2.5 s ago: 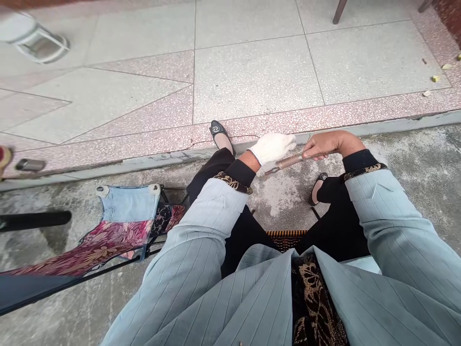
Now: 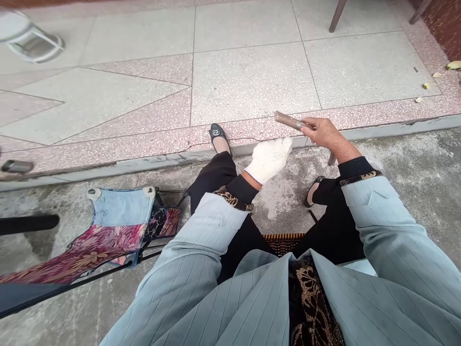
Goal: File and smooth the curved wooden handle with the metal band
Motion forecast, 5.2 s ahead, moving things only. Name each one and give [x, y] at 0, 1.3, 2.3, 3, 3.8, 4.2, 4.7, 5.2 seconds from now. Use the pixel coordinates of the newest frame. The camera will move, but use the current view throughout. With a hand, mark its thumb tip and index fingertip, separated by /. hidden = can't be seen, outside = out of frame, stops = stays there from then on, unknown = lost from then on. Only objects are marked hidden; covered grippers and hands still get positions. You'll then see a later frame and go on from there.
curved wooden handle with metal band: [307, 128] [301, 147] [298, 161] [301, 142] [303, 160] [302, 138] [299, 148] [304, 161]
slim red-handled tool: hidden hidden [262, 175] [266, 173] [271, 172] [267, 173] stops
left hand: [291, 149]/[286, 146] [288, 149]/[289, 152] [286, 152]/[288, 153] [292, 153]/[291, 158] [287, 153]/[287, 155] [287, 152]/[287, 156] [287, 157]/[284, 158] [290, 153]/[291, 155]
right hand: [299, 131]/[301, 130] [296, 149]/[306, 156] [293, 165]/[305, 167] [295, 146]/[303, 151] [301, 165]/[307, 166] [298, 140]/[303, 147] [298, 152]/[299, 153] [303, 167]/[298, 169]

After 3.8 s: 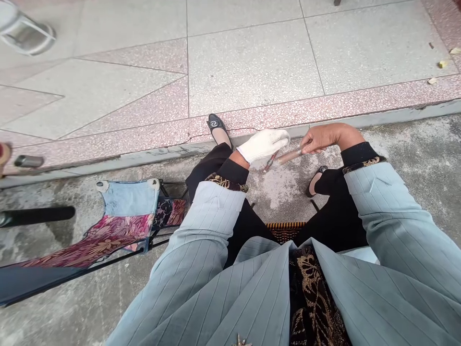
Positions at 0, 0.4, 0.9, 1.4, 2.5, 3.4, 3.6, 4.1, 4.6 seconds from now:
curved wooden handle with metal band: [304, 149] [303, 125] [299, 136] [304, 149] [305, 147] [309, 117] [314, 115] [304, 151] [306, 126]
coil of thin metal wire: hidden [285, 141] hidden hidden hidden [287, 150] [292, 156] stops
slim red-handled tool: [271, 161] [266, 163] [262, 167] [263, 164] [263, 170] [264, 175] [265, 176] [264, 166] hidden
left hand: [287, 141]/[287, 144] [287, 141]/[287, 145] [287, 146]/[285, 147] [289, 142]/[291, 144] [288, 149]/[288, 149] [290, 147]/[291, 151] [294, 153]/[294, 157] [278, 133]/[279, 134] [293, 148]/[294, 154]
right hand: [302, 154]/[308, 155] [298, 127]/[304, 135] [299, 140]/[300, 141] [303, 156]/[298, 158] [304, 155]/[300, 152] [302, 122]/[303, 125] [308, 123]/[309, 122] [302, 160]/[295, 158] [298, 132]/[297, 131]

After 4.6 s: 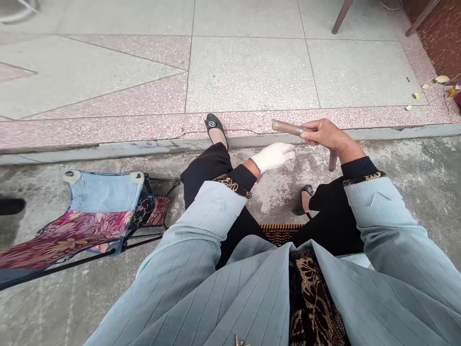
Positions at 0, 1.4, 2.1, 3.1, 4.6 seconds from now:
coil of thin metal wire: [290, 157] [294, 158] [294, 159] [283, 134] [280, 136]
left hand: [293, 152]/[292, 158] [300, 155]/[299, 162] [298, 156]/[296, 162] [297, 128]/[299, 133] [283, 136]/[285, 138]
right hand: [299, 137]/[297, 137] [298, 134]/[307, 138] [299, 139]/[300, 138] [297, 129]/[294, 129] [289, 123]/[292, 130]

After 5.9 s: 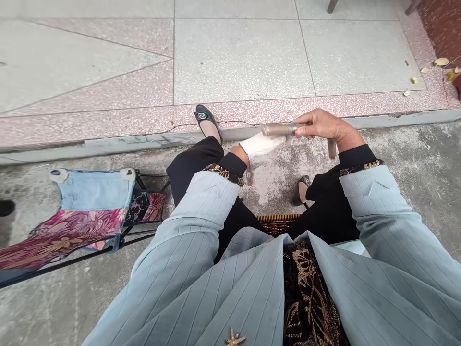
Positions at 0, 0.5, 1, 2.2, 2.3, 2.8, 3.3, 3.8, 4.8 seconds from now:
curved wooden handle with metal band: [298, 129] [299, 132] [306, 124] [301, 118] [301, 114] [300, 121] [306, 126] [302, 117] [302, 125]
slim red-handled tool: [249, 175] [257, 170] [253, 171] [248, 176] [250, 177] [253, 178] stops
right hand: [293, 135]/[292, 136] [299, 137]/[300, 138] [298, 130]/[298, 136] [292, 121]/[290, 128] [292, 109]/[292, 122] [295, 126]/[298, 127] [299, 132]/[293, 134] [292, 118]/[297, 122] [295, 133]/[295, 135]

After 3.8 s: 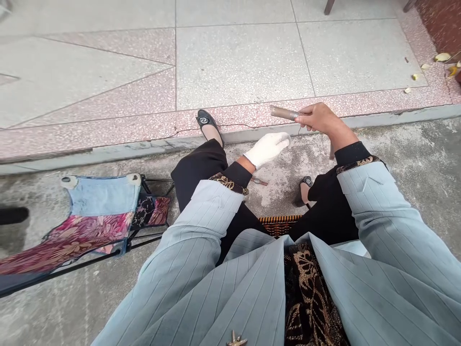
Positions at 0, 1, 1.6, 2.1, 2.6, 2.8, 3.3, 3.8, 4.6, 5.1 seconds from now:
curved wooden handle with metal band: [301, 118] [300, 126] [302, 118] [299, 149] [301, 127] [299, 124] [302, 136] [301, 138] [299, 128] [298, 150]
slim red-handled tool: [256, 180] [254, 183] [254, 191] [251, 190] [253, 190] [254, 191] [256, 190] [258, 188] [260, 191] [260, 193]
left hand: [288, 141]/[289, 146] [290, 140]/[287, 146] [292, 149]/[292, 155] [281, 146]/[282, 148] [290, 145]/[290, 152] [293, 146]/[293, 152] [288, 148]/[286, 152] [288, 141]/[287, 145] [286, 148]/[284, 150] [282, 145]/[283, 148]
right hand: [291, 120]/[296, 123] [294, 134]/[294, 137] [292, 121]/[299, 124] [297, 157]/[298, 155] [293, 132]/[295, 135] [291, 128]/[294, 132] [301, 142]/[303, 142] [296, 144]/[294, 145] [295, 133]/[298, 135] [296, 158]/[295, 159]

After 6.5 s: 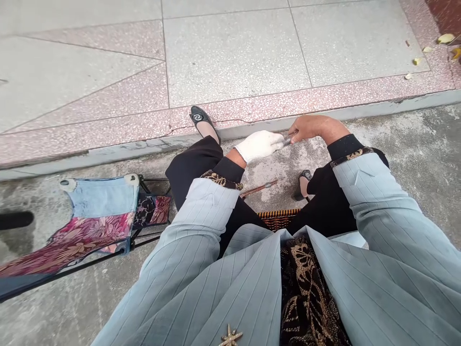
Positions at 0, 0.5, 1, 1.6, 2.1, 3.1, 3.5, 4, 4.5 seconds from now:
curved wooden handle with metal band: [292, 138] [295, 141] [293, 114] [293, 140] [294, 132] [295, 142] [298, 140] [296, 117] [298, 127]
coil of thin metal wire: [279, 143] [276, 134] [282, 141] [275, 135] [276, 136] [278, 138] [276, 132] [282, 136] [279, 139]
left hand: [282, 145]/[279, 149] [281, 138]/[280, 142] [284, 143]/[286, 147] [274, 136]/[276, 137] [280, 135]/[280, 140] [278, 139]/[279, 140] [278, 134]/[280, 138] [288, 137]/[286, 143] [280, 139]/[281, 144]
right hand: [292, 144]/[291, 143] [294, 147]/[287, 149] [284, 118]/[289, 121] [291, 147]/[289, 147] [290, 139]/[291, 141] [293, 151]/[298, 147] [295, 148]/[292, 145] [287, 121]/[289, 125] [293, 134]/[293, 130]

